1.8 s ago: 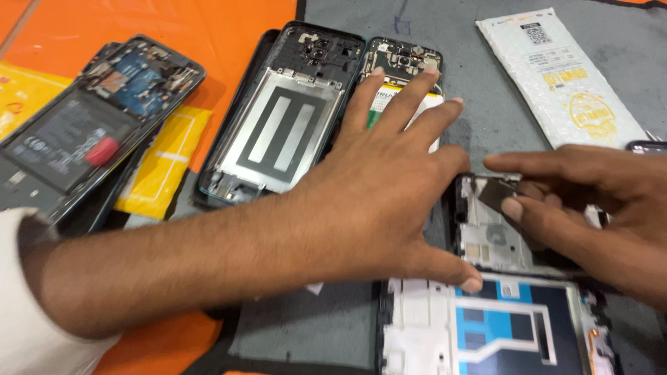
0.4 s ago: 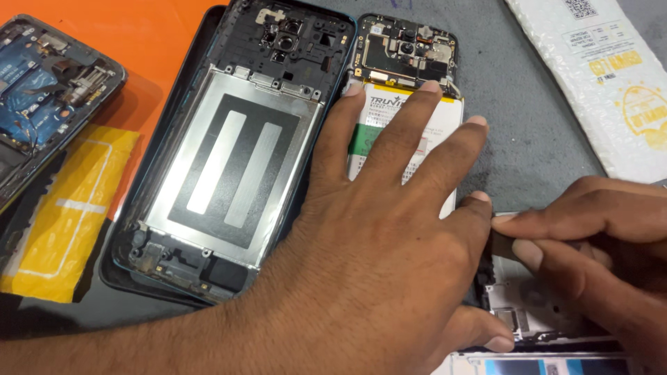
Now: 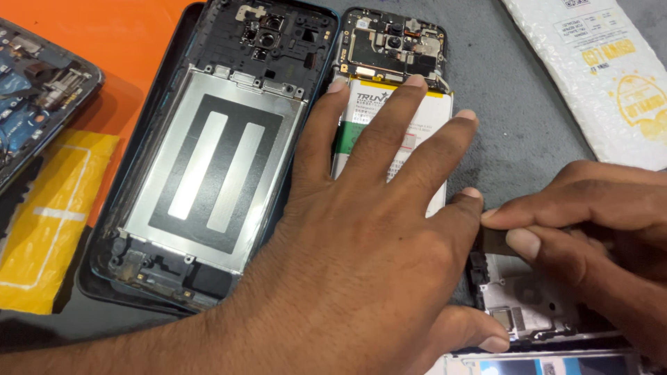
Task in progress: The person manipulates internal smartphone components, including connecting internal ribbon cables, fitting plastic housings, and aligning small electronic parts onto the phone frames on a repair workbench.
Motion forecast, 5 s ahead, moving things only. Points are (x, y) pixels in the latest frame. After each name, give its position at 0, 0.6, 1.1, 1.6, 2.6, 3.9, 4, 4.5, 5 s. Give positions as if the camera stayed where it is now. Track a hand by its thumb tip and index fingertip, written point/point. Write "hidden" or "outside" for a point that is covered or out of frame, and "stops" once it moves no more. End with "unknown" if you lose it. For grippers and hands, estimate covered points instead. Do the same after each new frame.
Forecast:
left hand: (494, 346)/(456, 211) (500, 350)/(459, 216) (497, 345)/(455, 211) (499, 351)/(452, 215) (502, 348)/(458, 212) (500, 355)/(455, 211) (504, 355)/(458, 208) (499, 355)/(453, 207) (494, 356)/(445, 216)
right hand: (527, 244)/(508, 227) (526, 241)/(508, 226) (527, 236)/(508, 224) (524, 235)/(510, 229) (521, 247)/(500, 230) (521, 247)/(503, 230) (519, 247)/(502, 230) (515, 250)/(498, 232) (544, 246)/(516, 227)

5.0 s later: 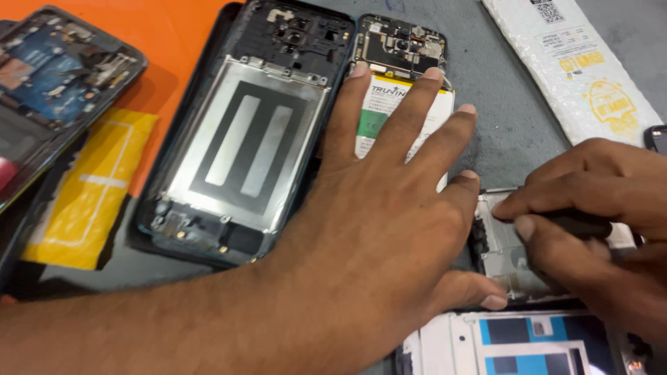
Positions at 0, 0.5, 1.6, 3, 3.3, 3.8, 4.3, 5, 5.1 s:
thin metal blade: hidden hidden (515, 256) hidden hidden (518, 260) (515, 274) (508, 280) (509, 278)
left hand: (496, 310)/(450, 193) (508, 318)/(464, 200) (516, 315)/(468, 190) (506, 316)/(444, 228) (506, 331)/(441, 226) (511, 333)/(454, 205) (519, 329)/(460, 200) (513, 329)/(453, 196) (513, 330)/(453, 198)
right hand: (534, 226)/(509, 209) (506, 231)/(499, 211) (517, 211)/(524, 204) (518, 236)/(519, 219) (524, 241)/(523, 238) (541, 250)/(547, 241) (516, 258)/(511, 231) (503, 254)/(510, 228) (503, 251)/(510, 234)

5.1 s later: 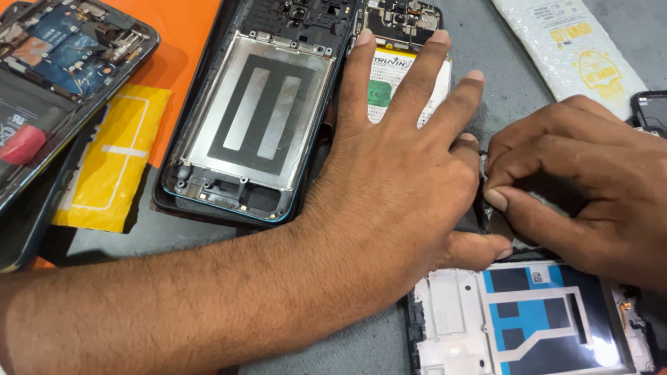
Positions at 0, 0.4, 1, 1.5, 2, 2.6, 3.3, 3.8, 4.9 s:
thin metal blade: (498, 223) (489, 210) stops
tiny black rubber gasket: hidden hidden hidden (405, 326) (398, 323) (402, 349) outside (434, 360) (386, 350)
left hand: (502, 261)/(446, 153) (499, 256)/(448, 148) (459, 259)/(452, 195) (360, 335)/(358, 322) (365, 332)/(363, 318) (392, 358)/(370, 344) outside/(393, 369) outside (377, 374)/(360, 340)
right hand: (493, 201)/(498, 185) (600, 200)/(602, 189) (499, 306)/(510, 287) (438, 312)/(427, 297) (436, 313)/(425, 293) (447, 306)/(432, 283) (456, 330)/(450, 274) (463, 333)/(462, 315) (434, 335)/(413, 318)

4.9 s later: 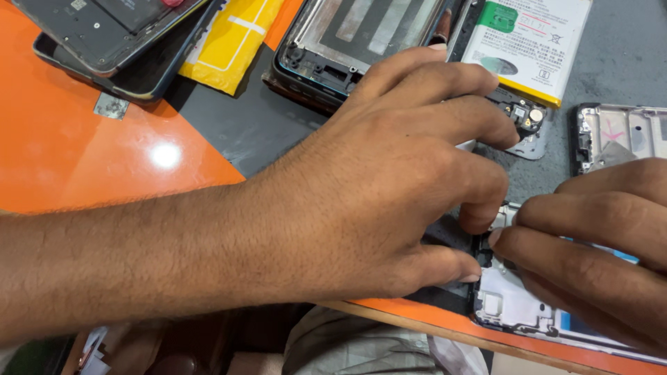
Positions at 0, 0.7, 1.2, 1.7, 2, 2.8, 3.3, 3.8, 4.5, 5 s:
left hand: (467, 275)/(460, 237) (469, 270)/(454, 237) (472, 276)/(451, 238) (473, 277)/(450, 238) (471, 278)/(449, 236) (469, 279)/(444, 240) (466, 273)/(443, 239) (469, 276)/(444, 237) (471, 276)/(443, 240) (468, 284)/(441, 242)
right hand: (510, 276)/(502, 247) (513, 318)/(492, 245) (541, 301)/(510, 254) (539, 294)/(509, 252) (530, 285)/(508, 244) (507, 261)/(511, 240) (496, 269)/(500, 246) (500, 272)/(500, 245) (536, 299)/(505, 260) (562, 258)/(521, 236)

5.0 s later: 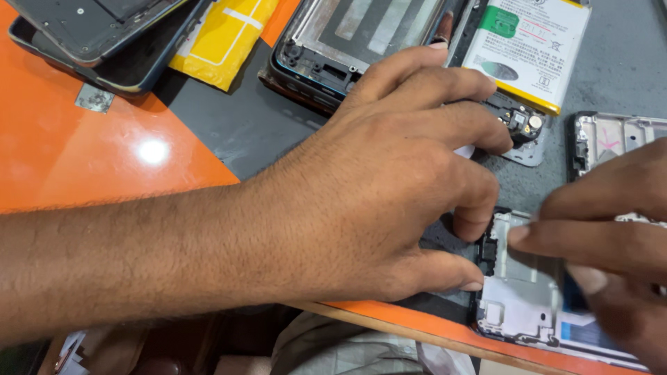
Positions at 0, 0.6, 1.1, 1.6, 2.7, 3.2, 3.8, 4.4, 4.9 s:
silver phone frame with pink mark: (636, 138) (636, 138) (636, 138) (636, 138) outside outside outside outside outside
white phone frame with blue film: (563, 292) (563, 292) (563, 292) (563, 292) (563, 292) (563, 292) (563, 292) (563, 292) (615, 341)
left hand: (471, 285)/(445, 242) (475, 291)/(452, 243) (477, 280)/(460, 237) (489, 274)/(480, 225) outside outside outside outside outside
right hand: (558, 261)/(520, 238) (551, 298)/(505, 247) (544, 315)/(498, 256) outside outside outside outside outside unknown

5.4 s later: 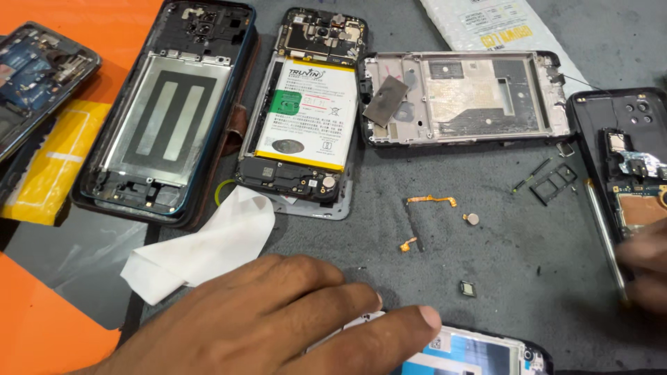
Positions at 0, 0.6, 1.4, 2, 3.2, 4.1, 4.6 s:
white phone frame with blue film: (453, 356) (416, 344) (446, 311) stops
small rectangular earpiece speaker: (468, 289) (440, 288) (408, 287) hidden (300, 268) (294, 267) (290, 266)
left hand: (365, 372)/(417, 316) outside/(406, 289) (349, 327)/(348, 268) (354, 330)/(359, 279) (274, 337)/(266, 256) (274, 357)/(268, 241) (274, 355)/(262, 241)

